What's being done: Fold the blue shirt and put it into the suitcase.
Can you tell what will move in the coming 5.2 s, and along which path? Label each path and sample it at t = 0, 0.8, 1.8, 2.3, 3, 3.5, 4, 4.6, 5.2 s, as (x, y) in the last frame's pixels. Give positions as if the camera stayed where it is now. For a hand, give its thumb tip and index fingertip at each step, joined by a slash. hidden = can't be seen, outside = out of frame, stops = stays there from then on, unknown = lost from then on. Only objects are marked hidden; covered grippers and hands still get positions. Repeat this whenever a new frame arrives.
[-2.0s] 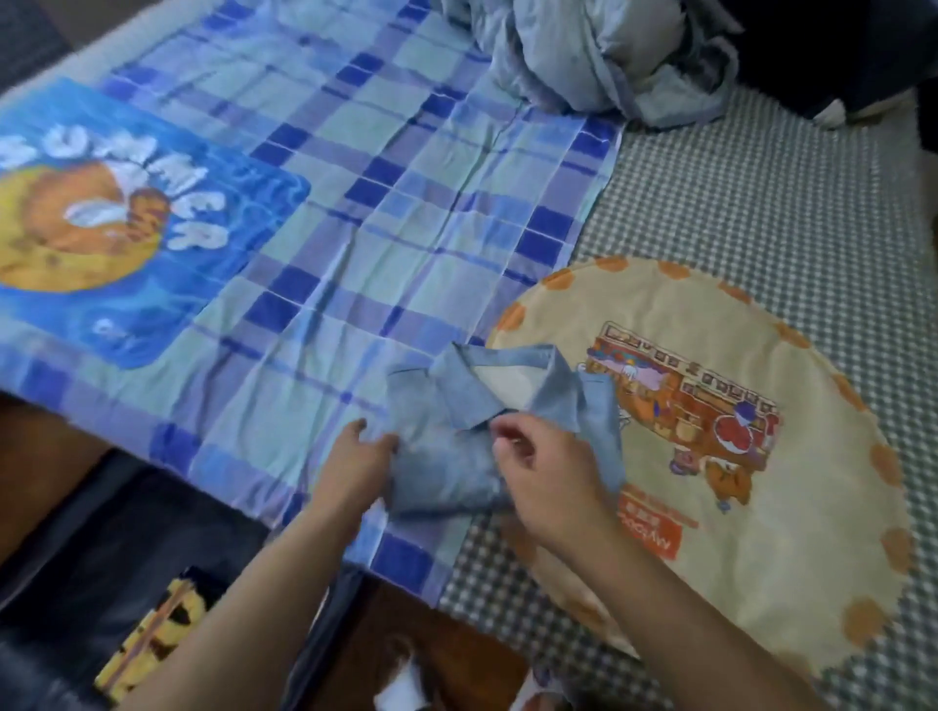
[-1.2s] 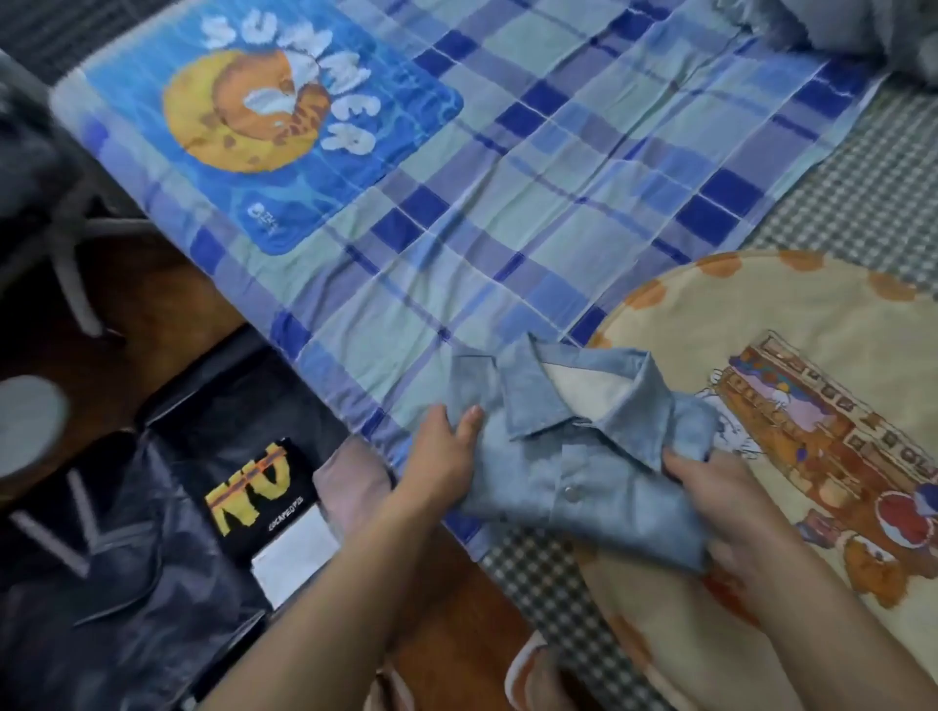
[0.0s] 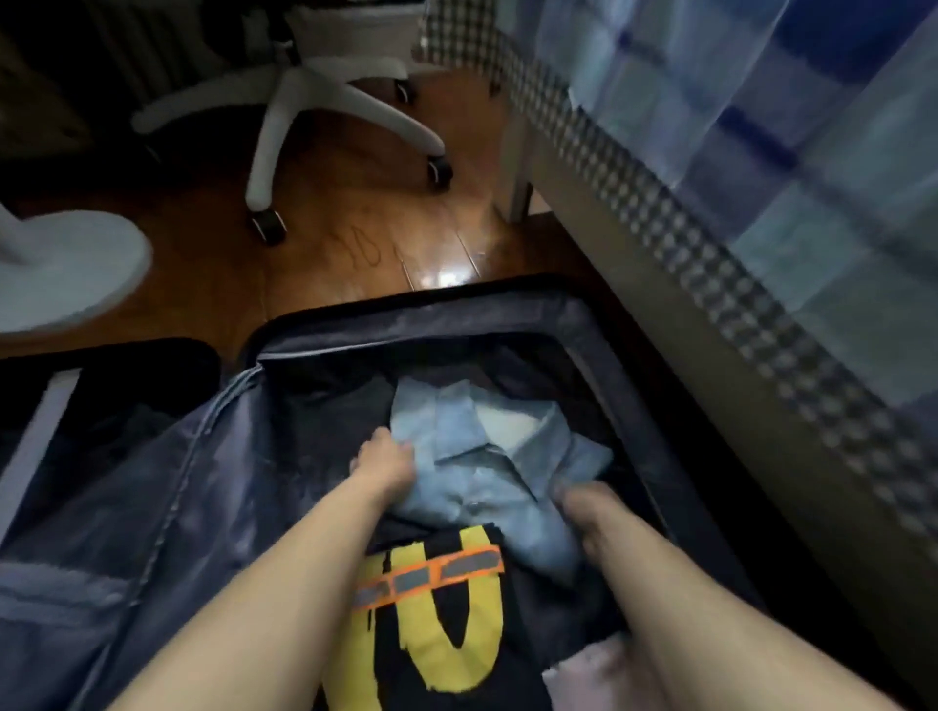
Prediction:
light blue collared shirt: (491, 469) (478, 439) (471, 506) hidden hidden hidden hidden hidden hidden
gray zippered suitcase divider flap: (125, 557) (125, 557) outside (472, 630) (485, 641) (474, 655) (468, 675) outside (486, 664)
left hand: (407, 435)/(393, 446) (449, 439)/(444, 403) outside (467, 584)/(470, 483) outside/(381, 637) outside/(352, 710) outside/(368, 697) outside/(461, 632) (254, 507)/(215, 448)
right hand: (553, 483)/(552, 484) (477, 452)/(497, 409) (242, 543)/(279, 508) (680, 528)/(648, 501) outside outside outside outside (634, 419)/(634, 411)

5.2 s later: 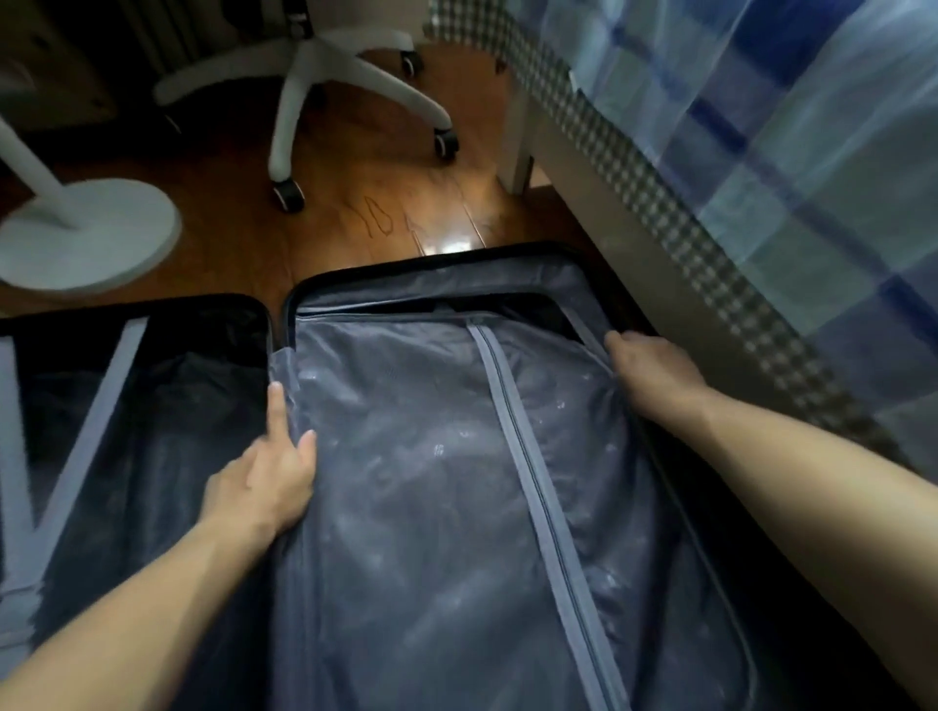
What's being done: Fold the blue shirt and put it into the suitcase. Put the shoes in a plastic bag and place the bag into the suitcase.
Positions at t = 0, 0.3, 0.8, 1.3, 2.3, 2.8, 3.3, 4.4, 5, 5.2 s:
gray zippered suitcase divider flap: (498, 528) (485, 486) (501, 452) (512, 370) stops
gray V-shaped strap with buckle: (44, 476) (44, 476) (44, 476) (44, 476) (15, 466) (10, 475) (100, 442) hidden hidden hidden
gray V-shaped strap with buckle: (15, 652) (15, 652) (15, 652) (15, 652) outside outside outside hidden hidden hidden
left hand: (307, 426)/(272, 379) (307, 422)/(269, 375) (312, 424)/(271, 375) (269, 462)/(249, 429) outside outside outside unknown
right hand: (619, 363)/(619, 356) (568, 282)/(566, 277) (397, 283)/(391, 276) (306, 389)/(298, 363) outside (39, 580)/outside (103, 528)/(107, 550) unknown

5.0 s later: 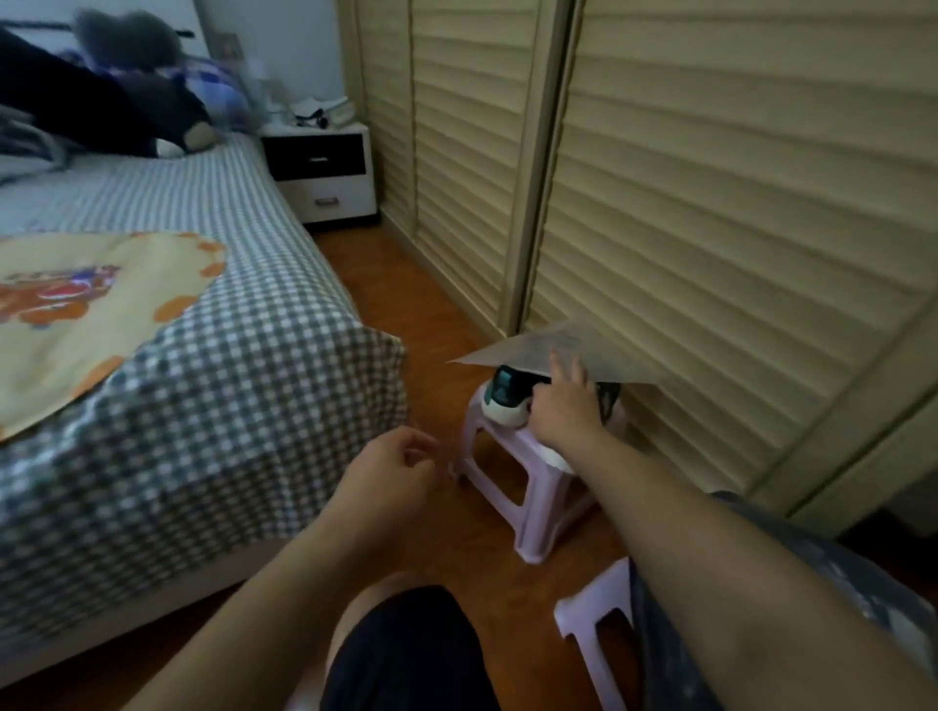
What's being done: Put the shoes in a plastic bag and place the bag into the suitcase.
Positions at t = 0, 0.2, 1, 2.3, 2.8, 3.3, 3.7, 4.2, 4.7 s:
translucent plastic zip bag: (557, 356) (520, 344) outside outside (26, 332) outside outside outside outside
left hand: (427, 453)/(438, 438) (374, 425)/(385, 416) outside outside outside outside outside outside outside
right hand: (537, 410)/(537, 399) (542, 360)/(545, 331) outside outside (74, 399)/(55, 390) outside outside outside (72, 456)/(73, 473)

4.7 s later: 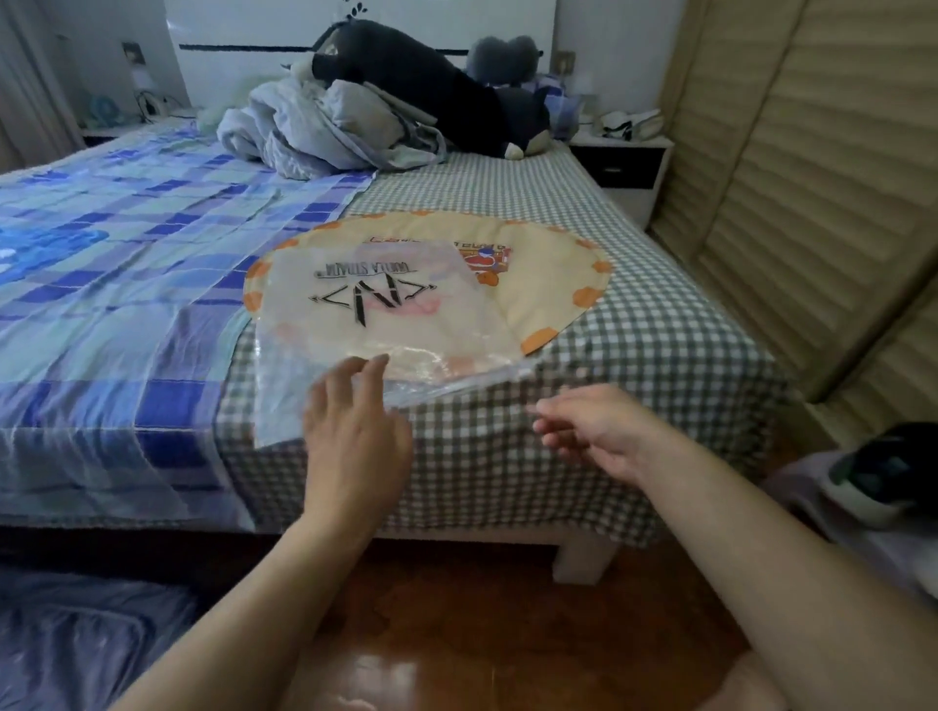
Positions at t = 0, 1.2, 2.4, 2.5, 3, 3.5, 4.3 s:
translucent plastic zip bag: (381, 334) (448, 335) (382, 314) (393, 306) (386, 294) (359, 278) (541, 289)
black and teal sneaker with white sole: hidden outside (491, 465) (495, 454) (528, 402) (436, 357) (596, 293)
left hand: (397, 410)/(381, 353) (792, 509)/(755, 458) (301, 331)/(303, 333) (318, 327)/(319, 325) (383, 328)/(383, 326) (372, 299)/(388, 285) (476, 338)/(479, 326)
right hand: (538, 407)/(532, 421) outside (596, 480)/(605, 479) (602, 475)/(613, 474) (574, 417)/(578, 405) (445, 359)/(445, 339) (611, 322)/(670, 269)

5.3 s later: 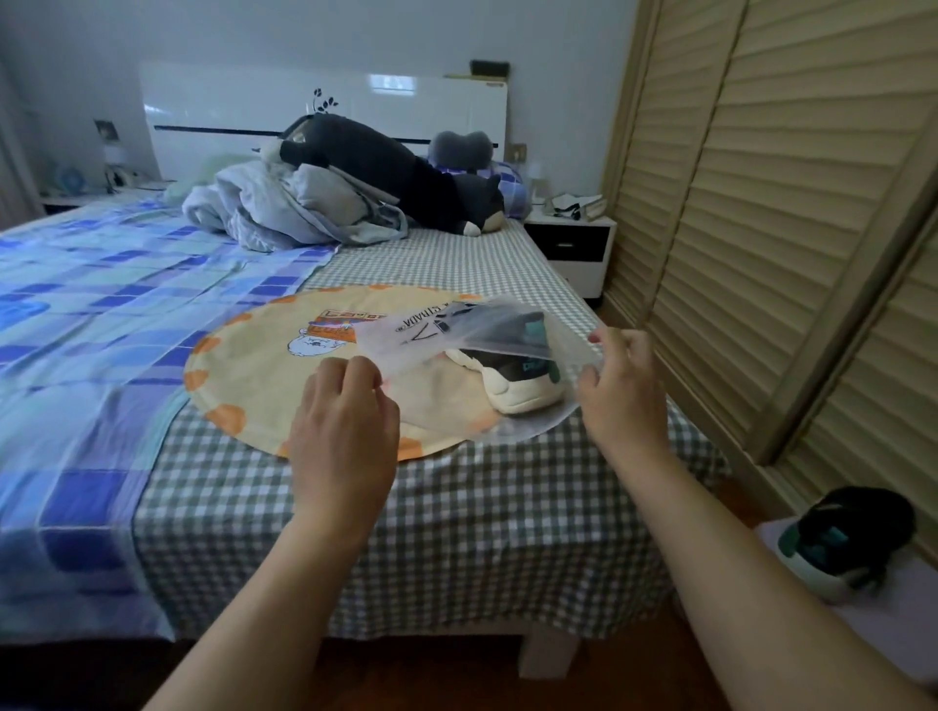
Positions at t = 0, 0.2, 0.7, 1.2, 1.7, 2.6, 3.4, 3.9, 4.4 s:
translucent plastic zip bag: (472, 367) (472, 370) (477, 385) (477, 385) (477, 370) (448, 354) (466, 359) (459, 356) (459, 354)
black and teal sneaker with white sole: (846, 540) (846, 540) (888, 533) (860, 516) (913, 392) (618, 465) (417, 352) (411, 361) (411, 361)
left hand: (375, 394)/(373, 384) (377, 425)/(381, 382) (597, 515)/(606, 453) (596, 517)/(607, 458) (494, 440)/(497, 425) (392, 420)/(400, 414) (387, 409)/(400, 383) (361, 418)/(383, 385) (388, 414)/(365, 384)
right hand: (589, 363)/(594, 341) (586, 366)/(590, 358) (799, 556)/(828, 516) (842, 547)/(843, 535) (881, 435)/(927, 447) (665, 399)/(696, 421) (435, 432)/(432, 375) (485, 406)/(481, 378) (550, 367)/(565, 327)

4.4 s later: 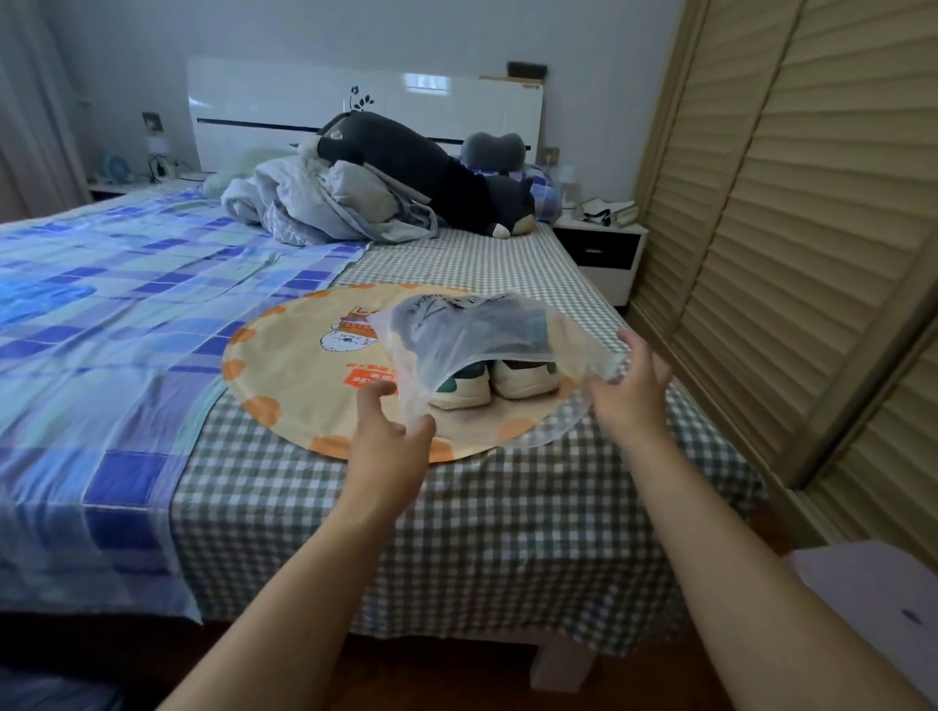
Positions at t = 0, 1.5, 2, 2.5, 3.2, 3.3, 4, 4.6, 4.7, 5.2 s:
translucent plastic zip bag: (491, 359) (473, 384) (473, 382) (479, 371) (484, 377) (483, 376) (352, 347) hidden hidden hidden
black and teal sneaker with white sole: (516, 349) (516, 349) (516, 349) (516, 349) (516, 349) (516, 349) (436, 381) hidden hidden hidden
black and teal sneaker with white sole: (447, 352) (447, 352) (447, 352) (447, 352) (447, 352) (447, 352) (255, 389) hidden hidden hidden
left hand: (422, 416)/(401, 385) (603, 444)/(614, 467) (609, 432)/(621, 444) (444, 416)/(435, 426) (364, 425)/(369, 455) (371, 409)/(382, 440) outside unknown
right hand: (586, 377)/(602, 338) (604, 420)/(606, 433) (614, 420)/(603, 440) (632, 428)/(625, 433) (650, 408)/(636, 423) (638, 388)/(618, 411) (585, 297)/(558, 319) outside outside unknown

